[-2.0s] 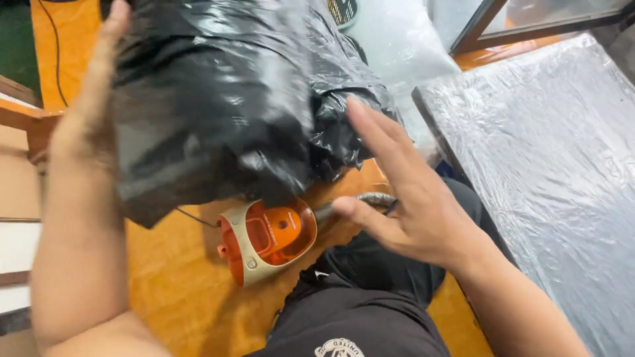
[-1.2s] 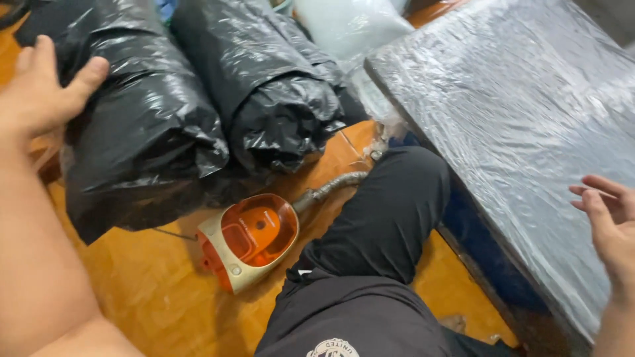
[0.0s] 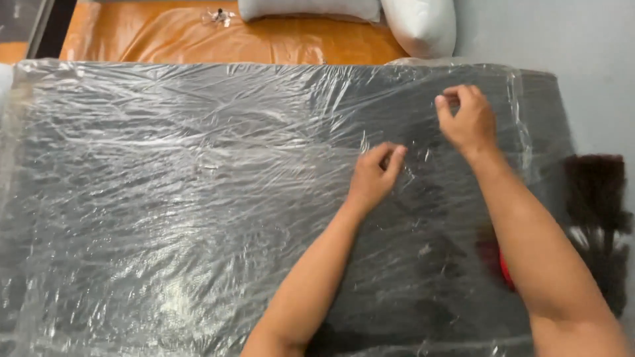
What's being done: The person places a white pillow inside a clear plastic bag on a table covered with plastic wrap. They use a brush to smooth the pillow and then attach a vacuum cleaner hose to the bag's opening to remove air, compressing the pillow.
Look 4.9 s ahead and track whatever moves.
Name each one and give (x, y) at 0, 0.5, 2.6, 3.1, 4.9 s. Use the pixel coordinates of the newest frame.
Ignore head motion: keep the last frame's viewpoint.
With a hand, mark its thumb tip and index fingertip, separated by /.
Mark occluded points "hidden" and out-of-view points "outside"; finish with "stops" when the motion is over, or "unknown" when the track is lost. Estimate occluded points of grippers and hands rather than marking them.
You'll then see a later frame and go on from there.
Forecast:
white pillow in a clear plastic bag: (422, 24) (407, 1) (349, 291) outside outside
left hand: (403, 155)/(404, 157) (396, 159)/(393, 164) (251, 321)/(296, 271) outside outside
right hand: (438, 105)/(446, 101) (416, 32)/(452, 12) outside outside/(535, 313) unknown

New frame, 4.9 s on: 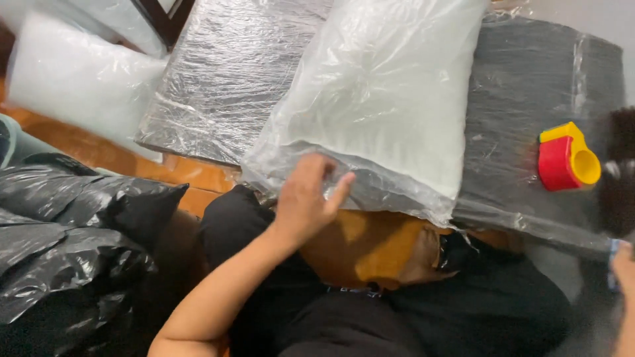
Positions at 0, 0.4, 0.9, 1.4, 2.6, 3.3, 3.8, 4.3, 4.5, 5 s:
white pillow in a clear plastic bag: (382, 94) (377, 94) (375, 88) (382, 77) (370, 112) (381, 94) (381, 94) (381, 94) (381, 94) (389, 76)
feather duster with blue handle: hidden (633, 187) (507, 53) (370, 136) (476, 36) (486, 87) (543, 117) (607, 151) (634, 166) (634, 166)
left hand: (348, 175)/(325, 160) (335, 185)/(341, 189) (336, 206)/(338, 210) (330, 211)/(331, 220) (247, 204)/(247, 198) (232, 169)/(213, 149) outside (47, 220)/(27, 200) (185, 126)/(184, 112) (343, 90)/(296, 72)

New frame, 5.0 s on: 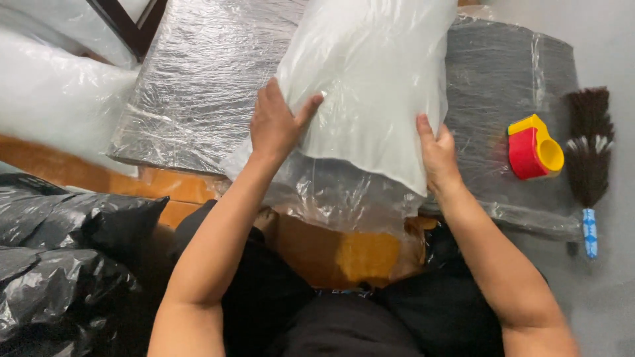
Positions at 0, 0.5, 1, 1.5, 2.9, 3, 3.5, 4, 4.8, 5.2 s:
white pillow in a clear plastic bag: (367, 84) (374, 77) (370, 86) (374, 87) (384, 72) (382, 73) (376, 83) (373, 82) (374, 74) (377, 69)
feather duster with blue handle: (589, 159) (589, 159) (589, 159) (589, 159) (501, 84) (478, 58) (345, 33) (403, 43) (483, 100) (490, 108)
left hand: (323, 100)/(276, 85) (296, 112)/(271, 121) (275, 140)/(261, 144) (278, 147)/(254, 121) (319, 135)/(280, 91) (313, 126)/(277, 91) (301, 114)/(279, 114) (301, 120)/(278, 119) (297, 116)/(269, 95) (322, 118)/(283, 107)
right hand: (424, 114)/(421, 126) (437, 150)/(422, 158) (434, 196)/(428, 186) (454, 210)/(451, 207) (485, 142)/(497, 126) (480, 141)/(491, 120) (461, 78)/(462, 54) (488, 94)/(493, 74) (468, 146)/(481, 137) (441, 116)/(436, 114)

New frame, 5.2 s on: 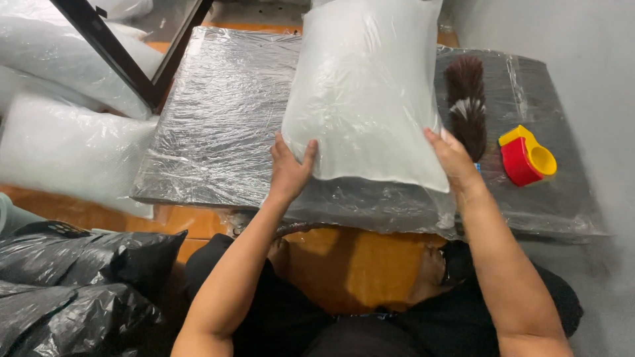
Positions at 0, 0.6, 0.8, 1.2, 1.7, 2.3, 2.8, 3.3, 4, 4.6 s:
white pillow in a clear plastic bag: (365, 94) (369, 136) (367, 134) (365, 132) (369, 139) (365, 140) (369, 139) (373, 132) (372, 125) (354, 133)
feather duster with blue handle: (467, 114) (467, 114) (471, 118) (472, 111) (367, 172) (367, 187) (385, 78) (484, 46) (351, 168) (408, 122)
left hand: (319, 142)/(282, 135) (296, 143)/(317, 154) (260, 124)/(274, 135) (285, 177)/(271, 157) (248, 207)/(243, 206) (238, 205)/(240, 199) (319, 185)/(285, 144) (325, 201)/(287, 154) (320, 202)/(286, 173) (251, 209)/(252, 197)
right hand: (429, 131)/(424, 129) (357, 180)/(346, 146) (455, 159)/(458, 147) (480, 176)/(491, 173) (471, 244)/(464, 216) (481, 245)/(474, 221) (481, 125)/(482, 109) (500, 86)/(509, 82) (477, 181)/(468, 157) (463, 236)/(460, 208)

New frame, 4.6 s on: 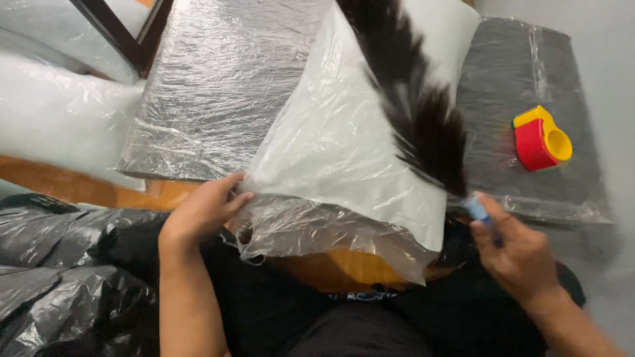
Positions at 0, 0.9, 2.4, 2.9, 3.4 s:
white pillow in a clear plastic bag: (357, 119) (379, 109) (382, 107) (335, 86) (350, 86)
feather duster with blue handle: (417, 109) (506, 50) (613, 133) stops
left hand: (245, 198)/(246, 185) (295, 181)/(267, 146) (293, 115)/(280, 126) (438, 137)/(429, 82) (401, 231)/(393, 222)
right hand: (468, 232)/(466, 203) (525, 140)/(526, 130) (409, 165)/(443, 139) (423, 149)/(401, 142) (428, 169)/(420, 168)

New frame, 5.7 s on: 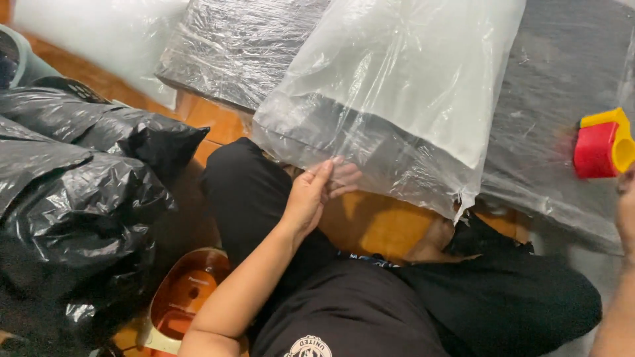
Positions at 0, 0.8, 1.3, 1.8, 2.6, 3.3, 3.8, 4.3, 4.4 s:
white pillow in a clear plastic bag: (402, 64) (392, 55) (411, 46) (412, 42) (416, 47) (417, 54) stops
feather duster with blue handle: hidden (476, 70) (573, 26) (507, 10) outside stops
left hand: (326, 165)/(341, 159) (323, 172)/(342, 172) (324, 171)/(341, 174) (323, 169)/(339, 171) (390, 173)/(383, 173) (427, 180)/(425, 179) (434, 180)/(417, 174) (444, 176)/(420, 171) (442, 179)/(422, 174)

